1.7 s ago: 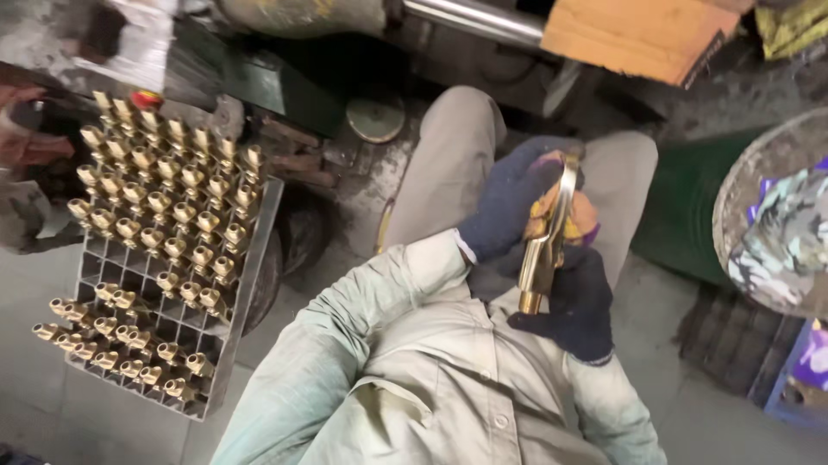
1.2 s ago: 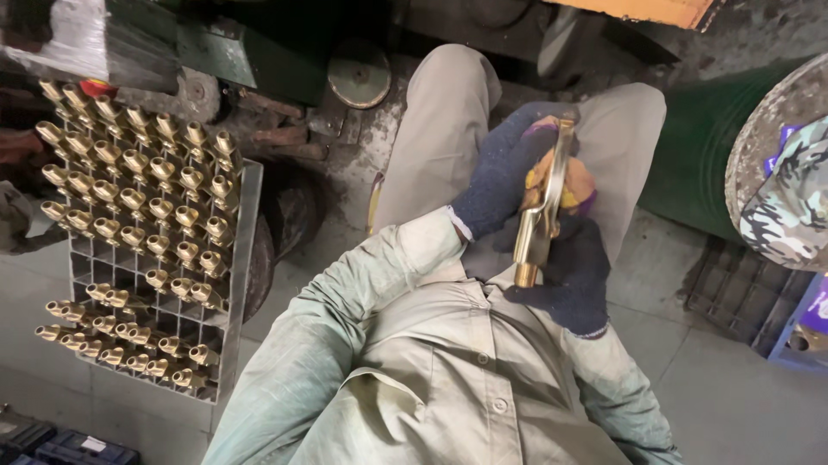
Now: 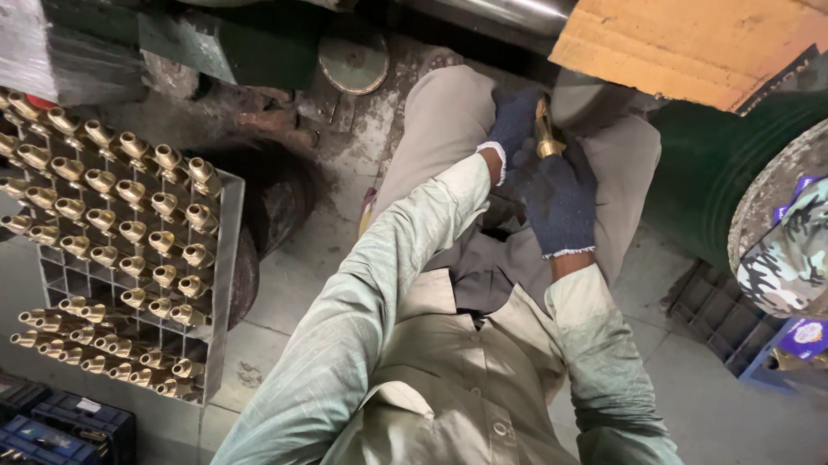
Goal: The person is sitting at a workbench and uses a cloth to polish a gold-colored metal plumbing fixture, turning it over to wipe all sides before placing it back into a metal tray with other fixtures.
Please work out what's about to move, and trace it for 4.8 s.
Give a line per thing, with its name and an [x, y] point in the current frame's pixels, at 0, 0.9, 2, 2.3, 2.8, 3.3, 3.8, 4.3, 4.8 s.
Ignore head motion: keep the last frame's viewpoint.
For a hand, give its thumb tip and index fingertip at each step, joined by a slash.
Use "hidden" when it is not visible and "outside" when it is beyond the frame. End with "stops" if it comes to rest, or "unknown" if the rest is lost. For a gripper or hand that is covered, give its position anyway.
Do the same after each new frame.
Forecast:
gold metal faucet fixture: [546, 129] [547, 137] [539, 304] [536, 303] [537, 299] [538, 293] [536, 184] [550, 135] [539, 180]
purple and yellow cloth: hidden hidden [580, 293] [579, 298] [577, 284] [578, 281] [560, 168] [557, 165] [554, 161]
left hand: [542, 86]/[554, 100] [546, 83]/[552, 94] [559, 234]/[584, 214] [555, 241]/[581, 219] [556, 227]/[575, 205] [554, 224]/[577, 203] [545, 148]/[546, 137] [565, 102]/[566, 100] [532, 124]/[544, 135]
right hand: [548, 162]/[552, 134] [549, 171]/[557, 134] [481, 372]/[532, 321] [485, 370]/[533, 315] [485, 375]/[531, 323] [484, 367]/[534, 310] [518, 243]/[531, 201] [547, 160]/[550, 135] [541, 227]/[537, 193]

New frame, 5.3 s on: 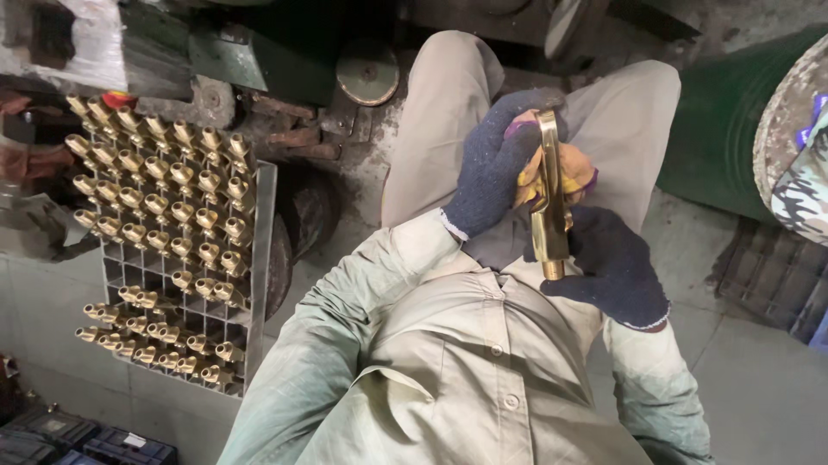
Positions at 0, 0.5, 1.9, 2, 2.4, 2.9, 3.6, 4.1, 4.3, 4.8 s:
gold metal faucet fixture: [551, 198] [540, 210] [556, 207] [557, 207] [544, 214] [548, 201] [526, 169] [476, 168] [476, 188] [529, 191]
purple and yellow cloth: [565, 171] [554, 183] [510, 189] [510, 191] [512, 186] [501, 190] [494, 172] [404, 190] [455, 205] [488, 200]
left hand: [533, 127]/[548, 101] [517, 138]/[531, 115] [513, 141]/[535, 129] [515, 148]/[539, 130] [532, 139]/[536, 130] [517, 158]/[527, 125] [493, 141]/[499, 107] [423, 194]/[402, 161] [436, 163]/[448, 146] [434, 145]/[449, 112]
right hand: [548, 293]/[557, 221] [542, 303]/[551, 231] [603, 228]/[554, 240] [606, 226]/[547, 235] [560, 238]/[537, 248] [585, 212]/[548, 261] [523, 217]/[516, 199] [488, 205]/[483, 173] [498, 222]/[482, 179] [493, 220]/[503, 166]

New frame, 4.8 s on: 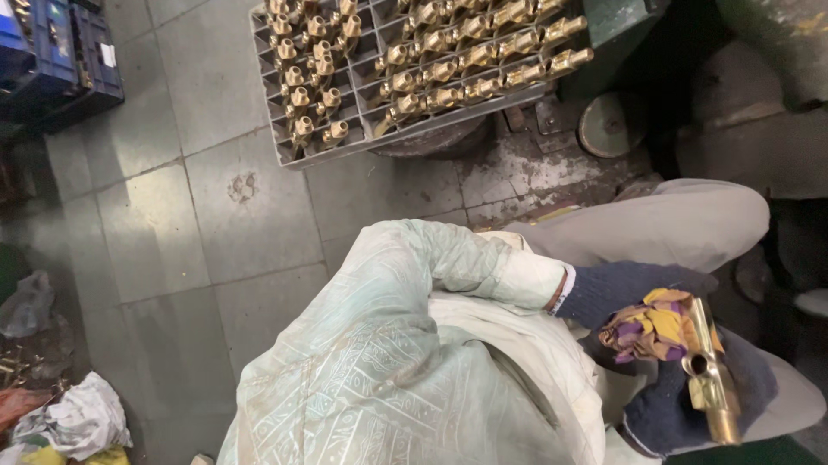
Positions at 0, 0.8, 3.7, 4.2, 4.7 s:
purple and yellow cloth: [649, 325] [649, 285] hidden [327, 56] [353, 130]
gold metal faucet fixture: [336, 132] [336, 132] [336, 132] [336, 132] [385, 141]
left hand: [685, 255]/[723, 254] [657, 316]/[684, 284] unknown
right hand: [661, 348]/[728, 336] [616, 301]/[636, 280] [616, 311]/[637, 288] [634, 320]/[654, 307] [644, 331]/[653, 323]

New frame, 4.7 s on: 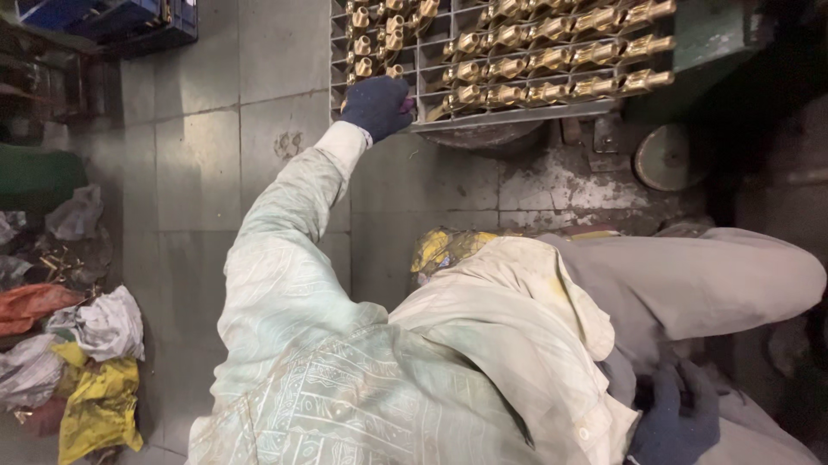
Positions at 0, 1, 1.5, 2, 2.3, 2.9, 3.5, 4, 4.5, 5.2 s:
purple and yellow cloth: [408, 106] [617, 149] [725, 379] [648, 295] [663, 285] [698, 408] [677, 399] [668, 399] [657, 382] [667, 405]
gold metal faucet fixture: [439, 123] [693, 216] [710, 438] outside outside outside outside outside outside outside
left hand: [411, 108]/[398, 106] [643, 178]/[664, 145] [715, 411]/[752, 420] [635, 318]/[686, 288] [670, 298]/[708, 286] [738, 431]/[740, 427] [705, 422]/[716, 416] [696, 420]/[711, 418] [700, 400]/[708, 397] [705, 423]/[720, 418]
right hand: [661, 373]/[673, 366] [699, 377]/[717, 356] [634, 440]/[630, 418] outside outside outside outside outside outside outside

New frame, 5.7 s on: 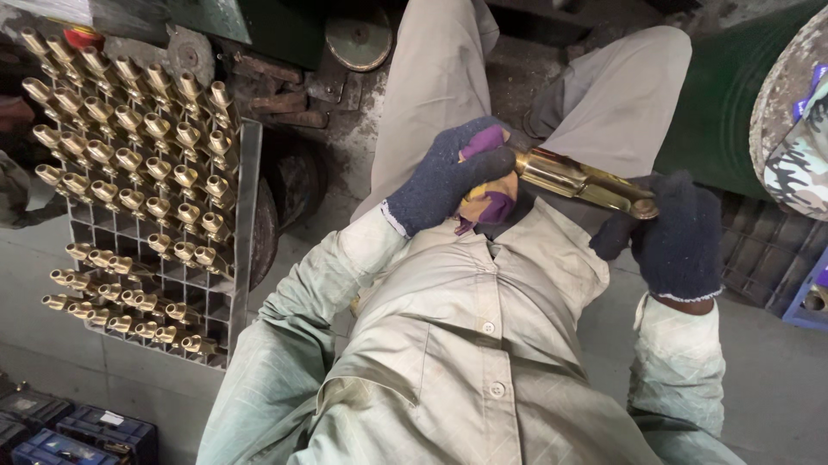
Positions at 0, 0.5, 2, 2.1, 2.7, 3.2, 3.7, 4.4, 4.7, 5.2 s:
purple and yellow cloth: [488, 187] [497, 166] [518, 194] [521, 193] [531, 130] [550, 80] [551, 68] [548, 63] stops
gold metal faucet fixture: [582, 183] [567, 182] [564, 196] [566, 196] [573, 111] [587, 50] [591, 41] [589, 34] [586, 33] [582, 31]
left hand: [508, 160]/[512, 149] [515, 138]/[534, 121] [535, 164]/[571, 133] [535, 161]/[567, 136] [534, 88]/[549, 96] [547, 34]/[570, 47] [553, 39]/[575, 34] [546, 26]/[571, 25] [549, 26]/[572, 21] [545, 17]/[572, 14]
right hand: [642, 209]/[639, 189] [607, 223]/[555, 233] [533, 249]/[585, 194] [539, 242]/[588, 190] [570, 130]/[580, 118] [584, 60]/[592, 62] [583, 43]/[593, 49] [582, 31]/[588, 39] [581, 25]/[594, 29] [576, 24]/[587, 33]

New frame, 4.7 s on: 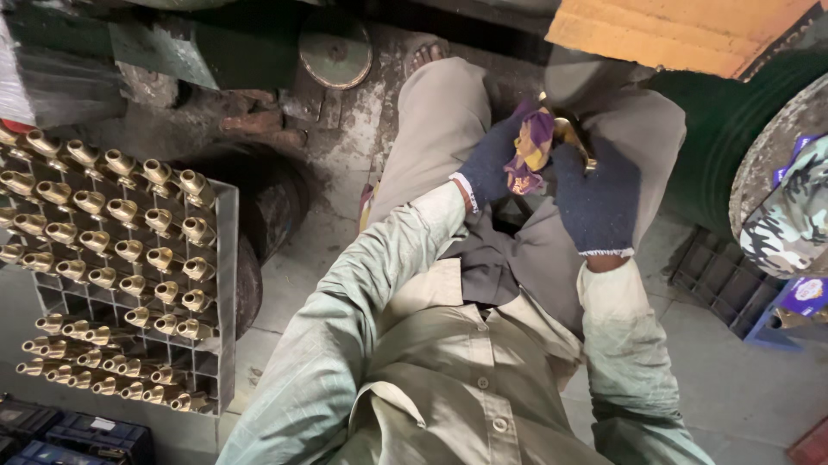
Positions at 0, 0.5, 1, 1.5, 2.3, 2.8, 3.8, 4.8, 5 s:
purple and yellow cloth: [530, 146] [525, 146] [493, 296] [493, 347] [496, 342] [491, 345] [502, 340] [491, 243] [505, 201]
gold metal faucet fixture: [569, 133] [565, 133] [541, 294] [540, 335] [541, 337] [533, 325] [551, 338] [564, 229] [573, 185]
left hand: [531, 109]/[556, 106] [528, 102]/[556, 104] [496, 261]/[523, 233] [504, 331]/[535, 280] [508, 320]/[535, 276] [508, 327]/[543, 279] [525, 317]/[558, 278] [501, 208]/[509, 209] [506, 162]/[518, 164]
right hand: [564, 143]/[577, 141] [559, 142]/[570, 144] [537, 340]/[558, 303] [529, 365]/[552, 335] [526, 371]/[549, 337] [520, 376]/[543, 323] [523, 385]/[569, 331] [582, 244]/[598, 233] [582, 204]/[603, 180]

